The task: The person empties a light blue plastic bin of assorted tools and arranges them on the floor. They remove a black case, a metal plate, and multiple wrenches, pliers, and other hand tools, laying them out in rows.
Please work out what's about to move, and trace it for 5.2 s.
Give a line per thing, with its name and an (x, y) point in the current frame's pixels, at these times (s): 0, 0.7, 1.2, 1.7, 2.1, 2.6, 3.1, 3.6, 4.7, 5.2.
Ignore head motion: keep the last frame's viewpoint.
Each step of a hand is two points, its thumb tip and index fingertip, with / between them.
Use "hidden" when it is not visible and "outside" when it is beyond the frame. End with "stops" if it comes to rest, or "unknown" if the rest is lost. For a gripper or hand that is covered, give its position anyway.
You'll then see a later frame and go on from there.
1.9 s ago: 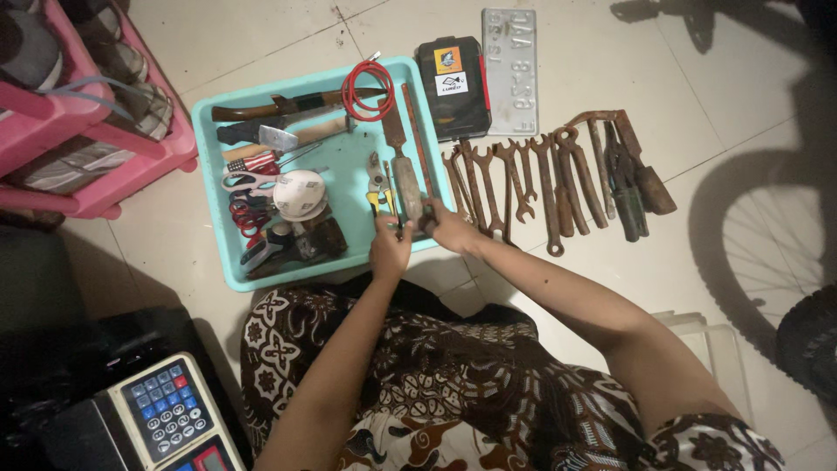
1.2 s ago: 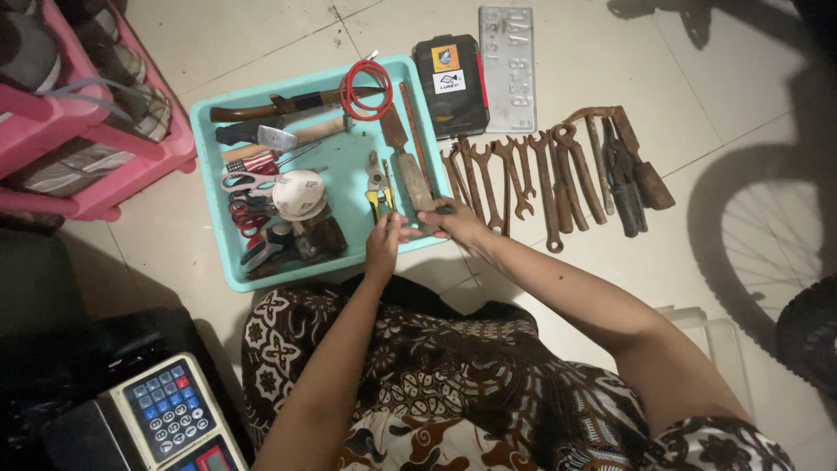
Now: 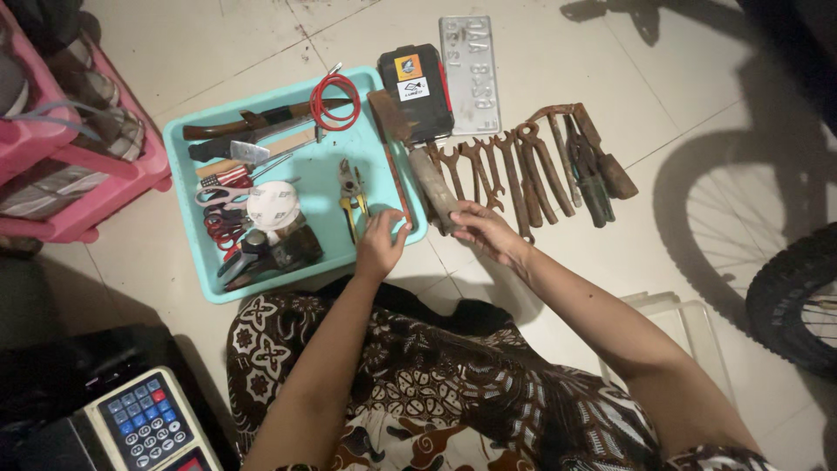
large rusty chisel with pale wooden handle: (418, 162) (512, 126) (563, 117) (602, 128) (615, 130) (611, 141) (607, 143) (602, 145) (609, 125) (609, 125)
left hand: (408, 226)/(399, 216) (435, 237)/(438, 215) (428, 229)/(433, 211) (435, 232)/(442, 216) (435, 232)/(446, 215) (436, 230)/(446, 218) (436, 229)/(446, 218) (435, 229)/(444, 218) (430, 230)/(438, 215) (422, 228)/(427, 209)
right hand: (453, 216)/(452, 210) (523, 180)/(522, 177) (570, 172)/(567, 172) (625, 173)/(619, 177) (643, 182)/(631, 181) (619, 187)/(631, 188) (609, 195)/(631, 189) (600, 199)/(621, 192) (492, 190)/(491, 164) (465, 208)/(460, 186)

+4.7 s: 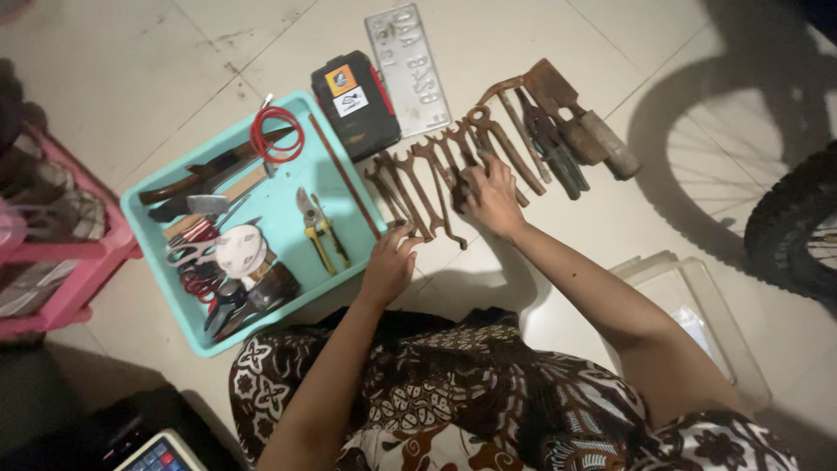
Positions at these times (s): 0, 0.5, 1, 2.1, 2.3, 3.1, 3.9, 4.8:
orange hacksaw blade: (345, 177) (345, 177) (336, 172) (343, 171) (347, 174) (345, 166) (395, 200) (397, 218)
left hand: (415, 255)/(419, 239) (405, 255)/(406, 236) (378, 219)/(369, 215) (398, 216)/(374, 208) (398, 220)/(374, 210) (418, 225)/(402, 209) (403, 244)/(388, 212) (403, 246)/(387, 209)
right hand: (473, 197)/(466, 172) (446, 225)/(436, 204) (408, 260)/(393, 249) (411, 254)/(400, 243) (412, 249)/(406, 237) (422, 230)/(422, 230) (453, 258)/(453, 258) (450, 266)/(447, 263)

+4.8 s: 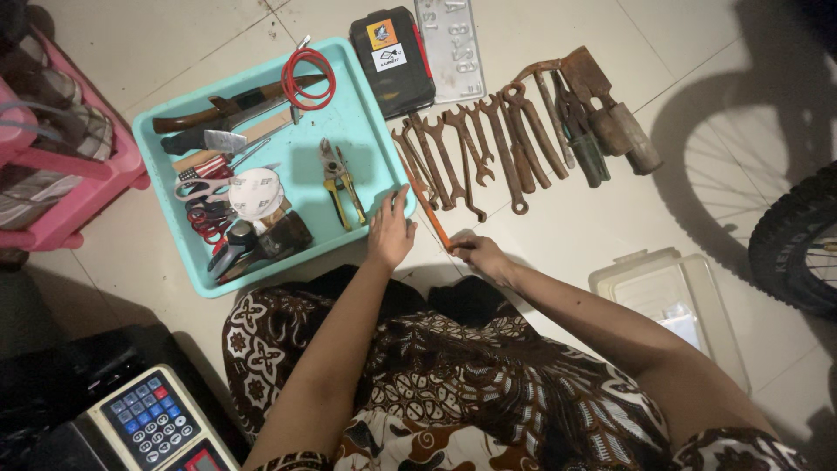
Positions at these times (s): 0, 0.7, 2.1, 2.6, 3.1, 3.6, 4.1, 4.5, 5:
small silver wrench: (347, 173) (347, 173) (347, 173) (347, 178) (355, 183) (410, 172) (454, 194) (464, 183) (460, 158)
left hand: (414, 225)/(404, 186) (414, 232)/(405, 189) (417, 234)/(405, 195) (376, 208)/(357, 204) (369, 206)/(361, 203) (418, 206)/(415, 197) (451, 226)/(448, 217) (439, 219)/(437, 204) (405, 220)/(403, 206)
right hand: (455, 252)/(452, 249) (483, 225)/(484, 209) (504, 218)/(491, 194) (472, 227)/(462, 205) (461, 226)/(455, 213) (446, 213)/(446, 205) (456, 219)/(457, 220) (469, 206)/(469, 206) (477, 173)/(476, 173)

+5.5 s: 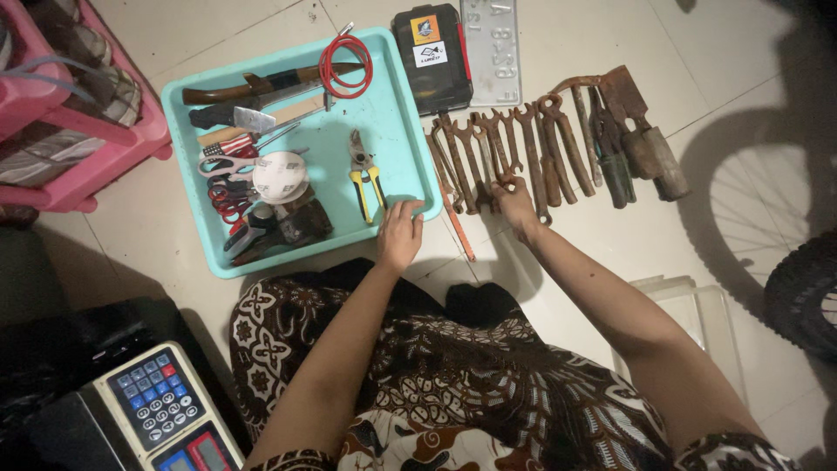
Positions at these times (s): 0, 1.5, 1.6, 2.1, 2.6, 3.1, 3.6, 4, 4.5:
yellow-handled pruning shears: (362, 169) (362, 169) (362, 169) (362, 169) (363, 170) (369, 167) (377, 170) (382, 157) (430, 136)
left hand: (421, 215)/(420, 203) (370, 208)/(365, 196) (370, 209)/(364, 197) (367, 208)/(355, 195) (375, 208)/(358, 198) (378, 210)/(359, 199) (390, 211)/(383, 208) (399, 193)/(388, 189) (435, 200)/(428, 172)
right hand: (494, 184)/(501, 180) (478, 220)/(483, 189) (475, 220)/(482, 192) (480, 224)/(481, 207) (435, 215)/(431, 206) (397, 213)/(399, 191) (402, 204)/(407, 195) (415, 183)/(408, 174) (460, 162)/(446, 156)

